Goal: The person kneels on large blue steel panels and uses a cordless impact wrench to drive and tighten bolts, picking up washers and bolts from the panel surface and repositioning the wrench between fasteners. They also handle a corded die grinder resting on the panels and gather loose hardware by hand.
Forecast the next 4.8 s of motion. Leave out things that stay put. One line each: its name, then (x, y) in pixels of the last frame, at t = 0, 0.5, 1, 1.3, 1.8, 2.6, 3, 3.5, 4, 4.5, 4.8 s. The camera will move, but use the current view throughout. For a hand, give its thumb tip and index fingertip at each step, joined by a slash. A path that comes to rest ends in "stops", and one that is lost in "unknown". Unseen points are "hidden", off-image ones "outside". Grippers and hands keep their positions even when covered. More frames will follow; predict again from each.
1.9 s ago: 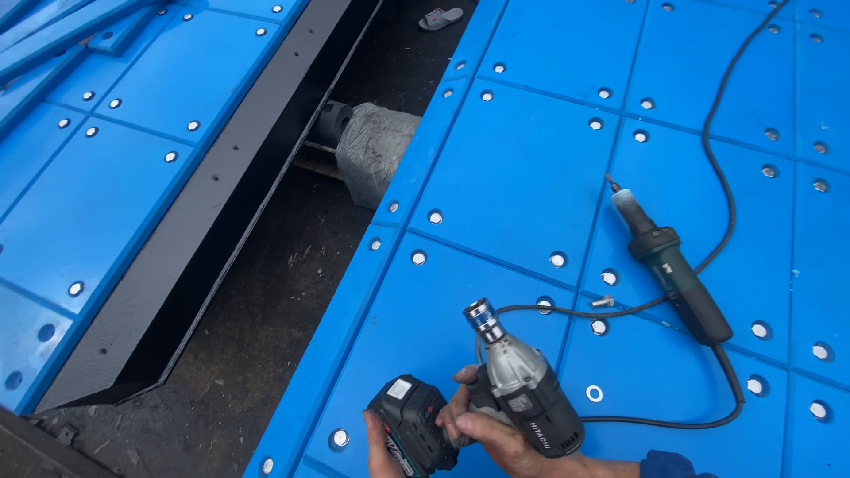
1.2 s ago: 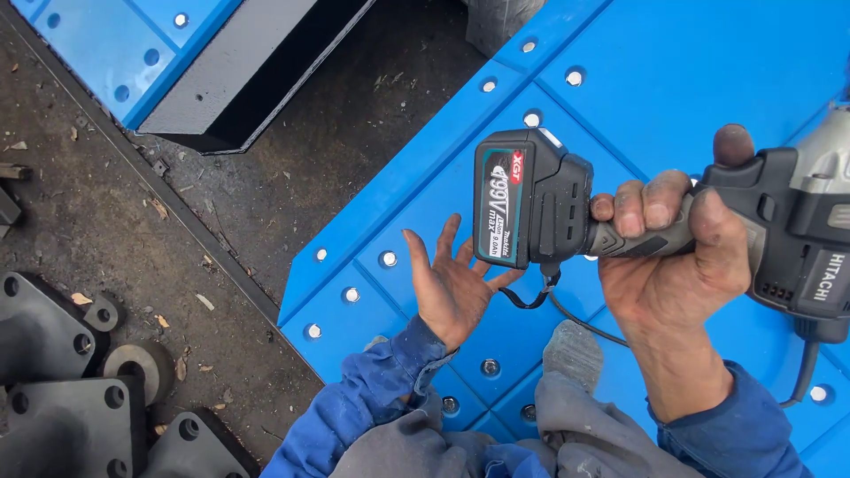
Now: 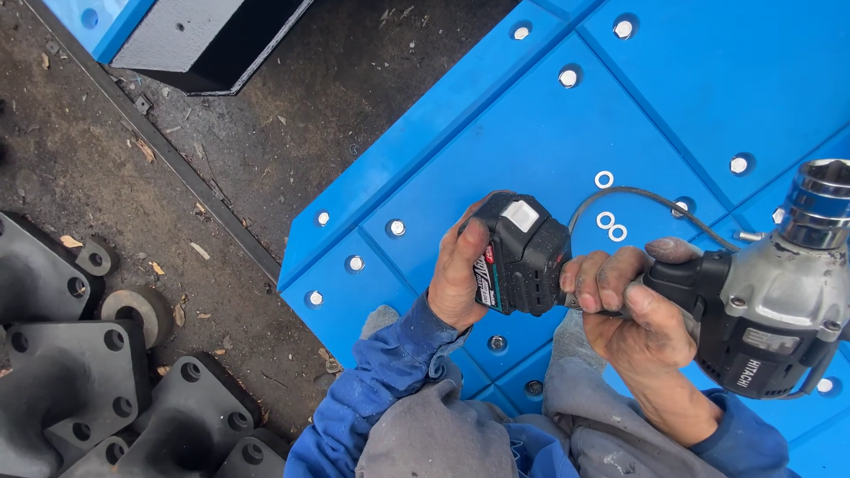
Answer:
Hitachi cordless impact wrench: (750, 312) (778, 274) (833, 307) (830, 287) (715, 217) (746, 281) (761, 277) (797, 253) (757, 259) (755, 259) (683, 280)
black battery pack: (515, 255) (517, 252) (550, 258) (553, 270) (599, 346) (595, 355) (592, 324) (591, 291) (587, 316) (587, 316) (567, 332)
left hand: (467, 227)/(510, 199) (482, 271)/(501, 193) (510, 301)/(522, 190) (538, 317)/(537, 202) (585, 349)/(596, 296) (597, 353)/(610, 318) (601, 350)/(607, 291) (552, 260)/(558, 208) (561, 262)/(579, 248) (563, 262)/(583, 254) (554, 218)/(587, 199)
right hand: (640, 298)/(653, 260) (685, 279)/(678, 229) (720, 316)/(705, 274) (722, 304)/(696, 258) (689, 260)/(643, 222) (681, 308)/(674, 275) (686, 302)/(680, 269) (701, 263)/(699, 266) (690, 273)/(679, 248) (678, 277)/(673, 256) (623, 299)/(618, 274)

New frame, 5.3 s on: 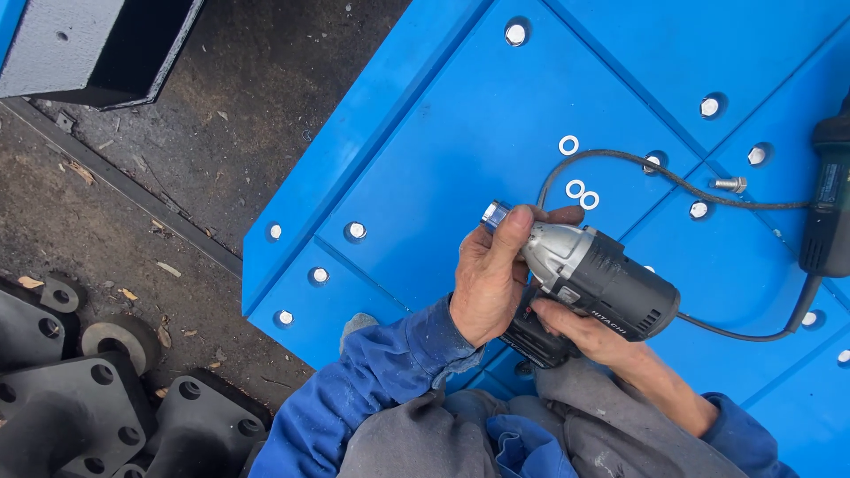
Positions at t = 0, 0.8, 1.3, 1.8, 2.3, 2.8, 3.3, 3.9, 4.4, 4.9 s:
Hitachi cordless impact wrench: (584, 279) (734, 238) (804, 134) (796, 115) (800, 109) (776, 117) (773, 123) (788, 122) (811, 111) (768, 154)
black battery pack: (531, 343) (645, 321) (761, 259) (822, 230) (804, 238) outside (829, 228) (808, 232) (826, 235) (678, 266)
left hand: (510, 214)/(548, 216) (469, 224)/(484, 218) (461, 222)/(468, 221) (454, 216)/(464, 223) (453, 214)/(463, 224) (450, 215)/(460, 225) (451, 215)/(462, 224) (452, 215)/(462, 224) stops
right hand: (540, 305)/(538, 291) (667, 262)/(669, 236) (752, 163)/(760, 166) (765, 153)/(778, 167) (754, 153)/(770, 166) (772, 155)/(786, 156) (764, 164)/(781, 171) (755, 161)/(766, 169) (774, 158)/(793, 170) (716, 194)/(708, 194)

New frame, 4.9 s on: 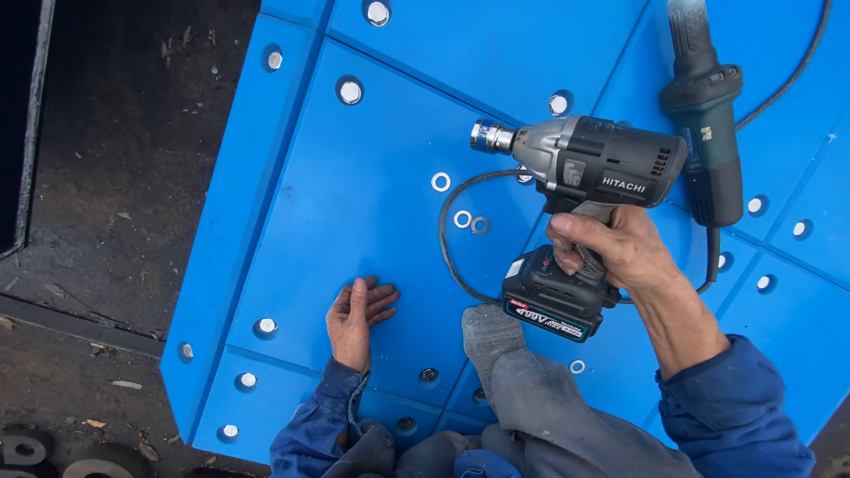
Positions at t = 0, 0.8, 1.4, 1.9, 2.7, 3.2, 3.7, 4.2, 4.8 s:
Hitachi cordless impact wrench: (591, 173) (522, 243) (538, 188) (518, 226) (608, 272) (674, 285) (711, 359) (712, 366) (600, 350)
black battery pack: (549, 299) (447, 368) (438, 294) (402, 325) (455, 401) (489, 409) (476, 449) (468, 431) (366, 409)
left hand: (357, 285)/(373, 279) (428, 345)/(431, 308) (408, 343)/(448, 303) (357, 296)/(393, 275) (443, 414)/(439, 308) (477, 363)/(485, 326) (484, 409)/(484, 362) (458, 357)/(475, 334) (300, 360)/(334, 311)
right hand: (559, 223)/(556, 219) (475, 283)/(476, 281) (500, 215)/(501, 217) (457, 256)/(464, 245) (536, 338)/(523, 284) (604, 319)/(587, 270) (619, 367)/(611, 376) (603, 358)/(598, 388) (479, 357)/(482, 362)

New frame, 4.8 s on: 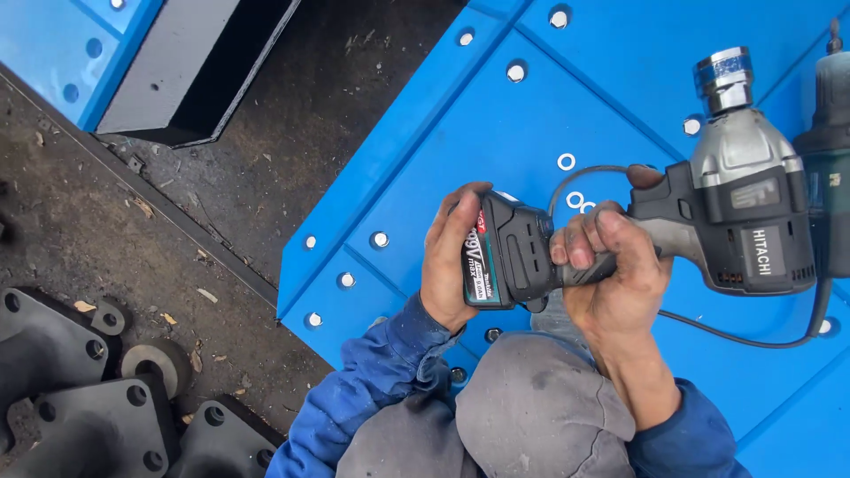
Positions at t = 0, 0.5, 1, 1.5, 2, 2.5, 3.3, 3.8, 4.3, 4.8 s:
Hitachi cordless impact wrench: (730, 212) (762, 336) (778, 298) (809, 261) (822, 244) (824, 306) (793, 280) (841, 266) (470, 375) (488, 421)
black battery pack: (498, 252) (490, 244) (522, 278) (533, 291) (393, 220) (519, 163) (737, 55) (721, 71) stops
left hand: (466, 196)/(491, 182) (440, 246)/(469, 153) (518, 360)/(516, 252) (552, 351)/(535, 280) (351, 207)/(346, 182) (558, 173)/(562, 119) (723, 74)/(744, 4) unknown
right hand: (616, 216)/(615, 224) (601, 315)/(659, 261) (659, 298)/(666, 240) (693, 274)/(682, 252) (726, 257)/(719, 256) (757, 293)/(760, 274) (748, 274)/(727, 263) (763, 272)/(763, 266) (492, 397)/(485, 350) (590, 304)/(582, 287)

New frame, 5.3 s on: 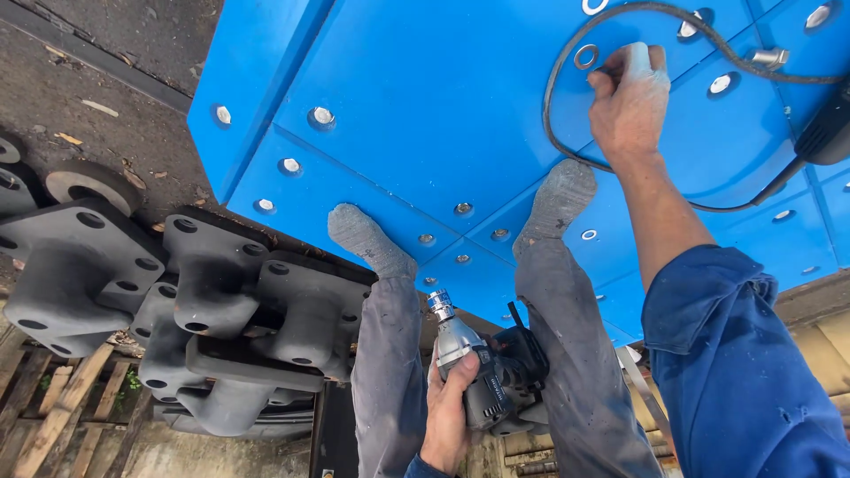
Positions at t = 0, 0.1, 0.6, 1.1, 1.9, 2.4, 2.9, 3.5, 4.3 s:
Hitachi cordless impact wrench: (478, 374) (476, 371) (476, 367) (485, 365) (476, 363) (461, 362) (501, 365) (514, 351) (530, 349)
flat steel washer: (596, 87) (597, 86) (603, 86) (586, 75) (546, 56) (502, 319) (603, 234) (637, 166) (594, 241)
flat steel washer: (595, 5) (595, 5) (595, 5) (595, 5) (546, 54) hidden hidden hidden hidden
left hand: (470, 354)/(468, 331) (469, 354)/(465, 332) (472, 350)/(465, 330) (477, 346)/(455, 329) (458, 345)/(477, 323) (443, 349)/(464, 338) (492, 353)/(499, 323) (508, 339)/(504, 312) (534, 337)/(517, 308)
right hand: (596, 77)/(610, 63) (595, 78)/(612, 63) (586, 88)/(604, 76) (580, 69)/(599, 55) (534, 76)/(544, 55) (501, 336)/(491, 303) (597, 234)/(608, 221) (625, 163)/(648, 167) (583, 235)/(598, 239)

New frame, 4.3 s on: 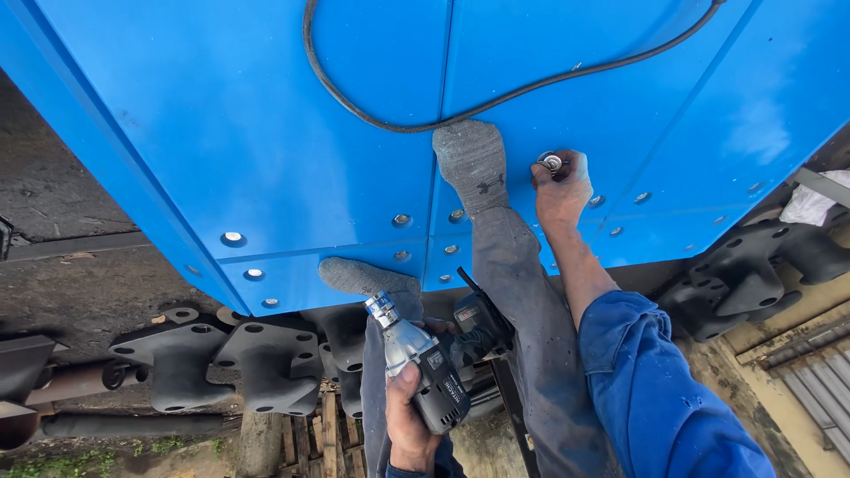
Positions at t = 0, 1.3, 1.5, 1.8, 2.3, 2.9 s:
Hitachi cordless impact wrench: (432, 369) (388, 391) (381, 385) (377, 388) (361, 410) (384, 353)
flat steel washer: (551, 163) (411, 450) (402, 454) hidden hidden hidden
left hand: (411, 366)/(422, 323) (326, 392)/(373, 342) (318, 387)/(365, 336) (307, 389)/(360, 335) (292, 400)/(353, 341) (328, 351)/(387, 303)
right hand: (534, 166)/(553, 159) (427, 458)/(414, 445) (426, 455)/(404, 448) (416, 448)/(396, 438) outside outside

